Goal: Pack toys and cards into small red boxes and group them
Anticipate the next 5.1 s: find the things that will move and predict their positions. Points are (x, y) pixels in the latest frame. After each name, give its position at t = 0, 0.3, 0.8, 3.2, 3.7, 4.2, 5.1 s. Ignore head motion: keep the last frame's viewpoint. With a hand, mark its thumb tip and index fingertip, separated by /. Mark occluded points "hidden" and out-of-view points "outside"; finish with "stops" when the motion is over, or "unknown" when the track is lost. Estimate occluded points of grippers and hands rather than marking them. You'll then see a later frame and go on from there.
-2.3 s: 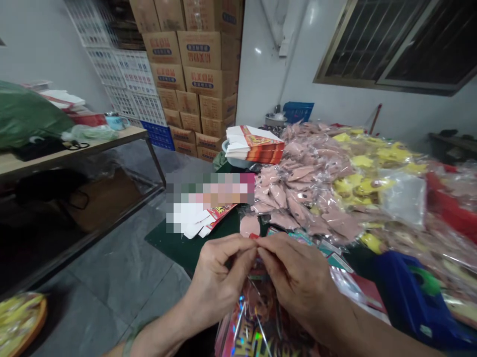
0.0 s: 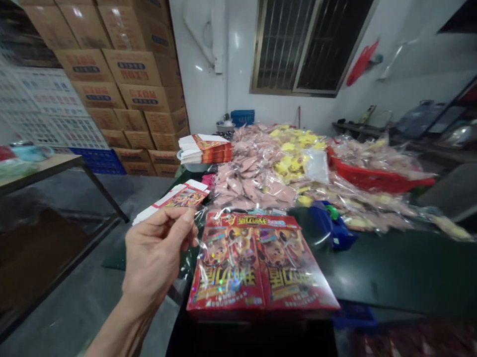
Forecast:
clear plastic bag: (253, 260) (274, 273) (280, 299) (283, 272) (271, 323) outside (254, 259)
left hand: (196, 214)/(195, 219) (221, 207)/(221, 213) (251, 225)/(249, 235) (212, 201)/(209, 206) unknown

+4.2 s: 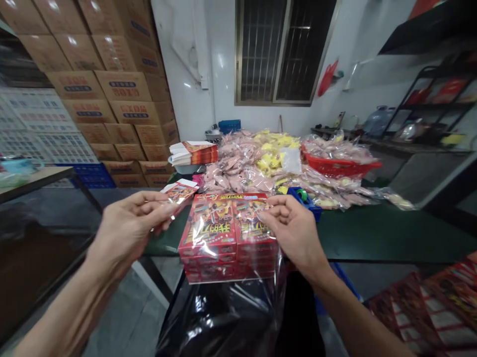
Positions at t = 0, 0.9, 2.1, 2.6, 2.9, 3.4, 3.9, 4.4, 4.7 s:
bundle of red printed boxes: (231, 236) (230, 235) (231, 235) (231, 237) (231, 236) (231, 235) (230, 223) (230, 229) (230, 219)
clear plastic bag: (224, 273) (230, 221) (231, 219) (231, 222) (231, 217) (229, 207) (228, 206) (228, 214) (228, 200)
left hand: (177, 206)/(164, 204) (202, 190)/(200, 194) (196, 194)/(192, 201) unknown
right hand: (258, 214)/(264, 209) (260, 192)/(269, 198) (261, 186)/(265, 192) (263, 189)/(270, 198) (275, 171)/(267, 185) (257, 178)/(264, 166) (260, 168)/(264, 176) (255, 168)/(262, 153) (253, 159)/(256, 166)

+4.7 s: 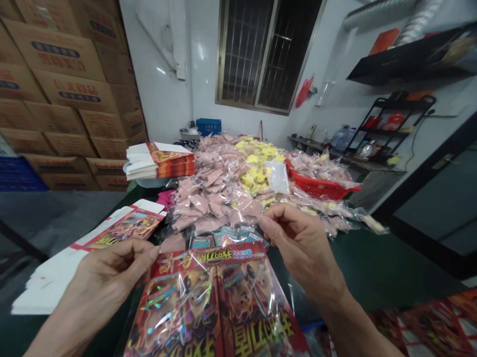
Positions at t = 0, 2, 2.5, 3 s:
clear plastic bag: (216, 297) (214, 302) (216, 303) (215, 311)
right hand: (261, 221)/(266, 234) (261, 250)/(268, 249) (264, 256)/(251, 243) (264, 258)/(254, 246)

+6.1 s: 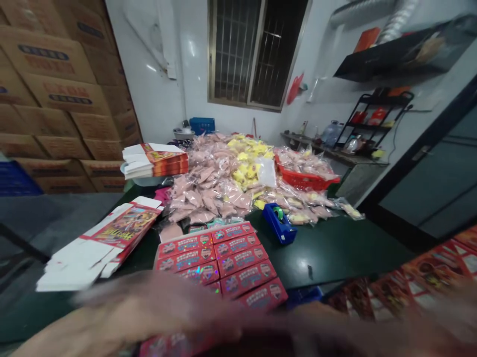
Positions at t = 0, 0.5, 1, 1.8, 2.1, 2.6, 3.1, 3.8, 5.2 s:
bundle of red printed boxes: (216, 270) (216, 270) (216, 270) (216, 270) (216, 270) (218, 281) (227, 284) (222, 265) (210, 267)
clear plastic bag: (216, 312) (234, 286) (205, 246) (206, 264) (207, 266) (215, 275) (224, 269) (228, 268) (207, 271)
right hand: outside/(301, 319) (260, 238)/(269, 251) (245, 210)/(247, 224) (239, 220)/(244, 224) (242, 219)/(247, 226) (243, 230)/(248, 230) (266, 223)/(272, 231) unknown

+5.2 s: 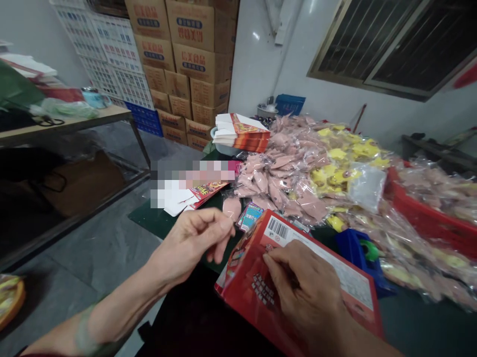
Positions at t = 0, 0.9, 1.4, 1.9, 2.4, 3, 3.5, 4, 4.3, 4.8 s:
bundle of red printed boxes: (298, 283) (310, 303) stops
clear plastic bag: (291, 283) (302, 292) (304, 301) (300, 306) (299, 309) (307, 300) (304, 301) (303, 308) (299, 310) (295, 309)
left hand: (239, 226)/(237, 241) (257, 260)/(259, 282) (260, 286)/(257, 306) (265, 260)/(253, 274) (257, 255)/(253, 257) (260, 258)/(252, 280) (260, 259)/(257, 275) (253, 284)/(257, 303) (256, 275)/(257, 289) (256, 270)/(253, 269)
right hand: (273, 256)/(271, 270) (270, 268)/(261, 267) (268, 280)/(276, 299) (283, 240)/(285, 253) (256, 267)/(264, 282) (269, 272)/(260, 278) (266, 264)/(259, 269) (270, 275)/(277, 294) (269, 263)/(271, 272) (255, 281)/(263, 271)

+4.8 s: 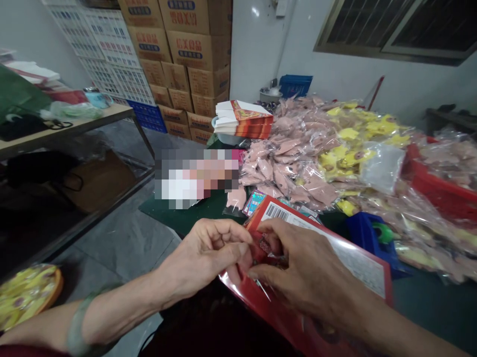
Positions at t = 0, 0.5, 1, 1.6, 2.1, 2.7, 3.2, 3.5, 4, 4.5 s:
clear plastic bag: (298, 288) (298, 292) (298, 291) (301, 295) (299, 290) (298, 290) (303, 298) (301, 296) (299, 301) (301, 303)
left hand: (257, 251)/(255, 251) (249, 253)/(243, 242) (254, 247)/(252, 253) (256, 240)/(254, 249) (249, 258)/(241, 287) (252, 251)/(254, 263) (254, 270)/(255, 291) (254, 264)/(259, 280) (249, 274)/(256, 292) (247, 276)/(255, 291)
right hand: (259, 263)/(267, 253) (265, 254)/(262, 246) (259, 250)/(265, 243) (250, 249)/(251, 257) (257, 255)/(251, 261) (263, 255)/(255, 264) (267, 255)/(268, 275) (271, 239)/(272, 252) (258, 260)/(259, 271) (253, 267)/(254, 267)

